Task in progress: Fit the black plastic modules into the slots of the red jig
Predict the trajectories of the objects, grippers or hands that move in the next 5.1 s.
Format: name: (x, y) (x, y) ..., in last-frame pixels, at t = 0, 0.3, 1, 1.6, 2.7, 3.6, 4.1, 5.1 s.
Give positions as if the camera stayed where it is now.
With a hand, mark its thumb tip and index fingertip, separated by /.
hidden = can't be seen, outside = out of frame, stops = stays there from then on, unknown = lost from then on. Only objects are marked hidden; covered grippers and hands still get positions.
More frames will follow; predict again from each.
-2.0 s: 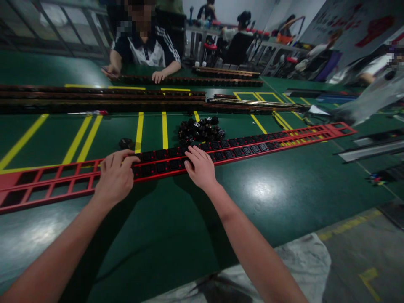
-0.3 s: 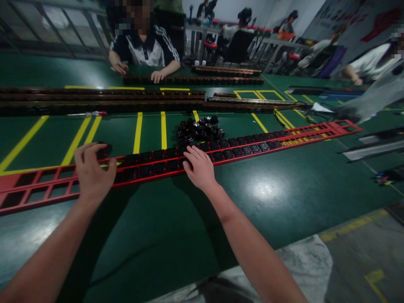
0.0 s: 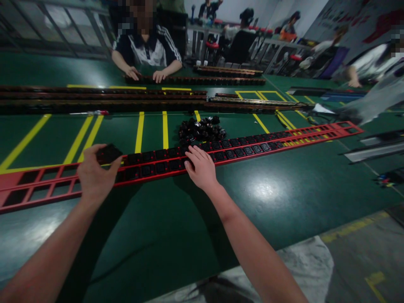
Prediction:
black plastic module: (109, 154) (107, 154) (102, 155) (121, 158) hidden hidden hidden hidden

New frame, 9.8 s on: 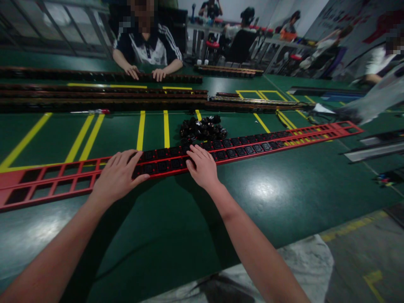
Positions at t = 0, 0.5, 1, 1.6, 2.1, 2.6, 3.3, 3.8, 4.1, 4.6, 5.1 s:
left hand: (148, 172)/(141, 152) (147, 172)/(142, 151) (143, 168)/(141, 151) (143, 167)/(142, 151) (150, 172)/(152, 155) (150, 174)/(153, 156) (155, 163)/(152, 151) (162, 160)/(156, 143) (166, 163)/(159, 147) (168, 165)/(159, 146) (168, 165)/(165, 148)

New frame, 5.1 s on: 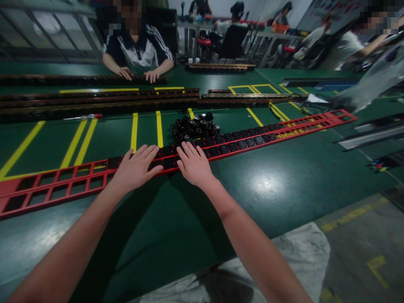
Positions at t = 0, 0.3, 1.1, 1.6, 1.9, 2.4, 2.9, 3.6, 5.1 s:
long red slotted jig: (174, 158) (174, 158) (174, 158) (174, 158) (176, 158) (162, 164) (123, 168) (123, 168) (44, 177)
left hand: (162, 165)/(158, 148) (162, 165)/(160, 149) (162, 165)/(160, 149) (170, 172)/(165, 145) (188, 166)/(184, 140) (171, 175)/(170, 147) (114, 183)/(119, 154) (115, 184)/(116, 153) (37, 181)/(42, 157)
right hand: (178, 161)/(177, 148) (179, 160)/(177, 149) (182, 156)/(185, 144) (184, 155)/(185, 145) (195, 150)/(193, 140) (203, 150)/(199, 141) (216, 143)/(215, 136) (250, 139)/(245, 137) (196, 156)/(190, 159)

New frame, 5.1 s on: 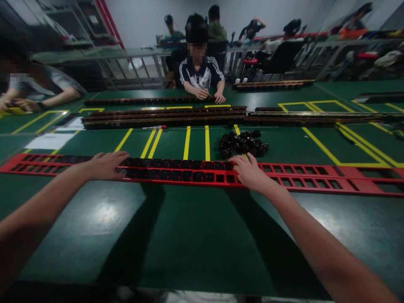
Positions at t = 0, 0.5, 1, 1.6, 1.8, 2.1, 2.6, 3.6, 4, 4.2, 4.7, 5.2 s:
long red slotted jig: (134, 169) (146, 170) (151, 170) stops
black plastic module: hidden hidden hidden hidden hidden (236, 157) (240, 153) (244, 151) (242, 153) stops
left hand: (126, 170)/(130, 155) (180, 165)/(179, 157) (211, 173)/(210, 159) stops
right hand: (240, 173)/(233, 175) (235, 176)/(232, 173) (235, 175)/(231, 168) (236, 162)/(233, 154) (231, 158)/(228, 150) (236, 158)/(231, 155) (242, 154)/(236, 151) (243, 152)/(238, 148) (240, 154)/(235, 148) (241, 152)/(234, 149) stops

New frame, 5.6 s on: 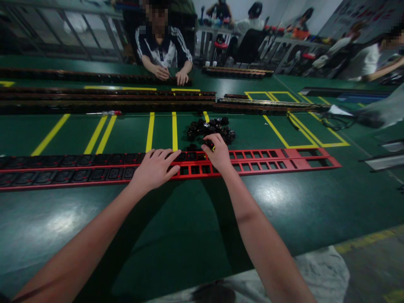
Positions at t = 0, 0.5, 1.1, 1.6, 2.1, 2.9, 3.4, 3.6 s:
black plastic module: (209, 144) (208, 144) (206, 145) (195, 155) (187, 166) (185, 168) stops
right hand: (204, 145)/(203, 141) (207, 147)/(203, 139) (202, 146)/(200, 138) (193, 157)/(186, 148) (186, 168)/(179, 161) (181, 172)/(177, 167) stops

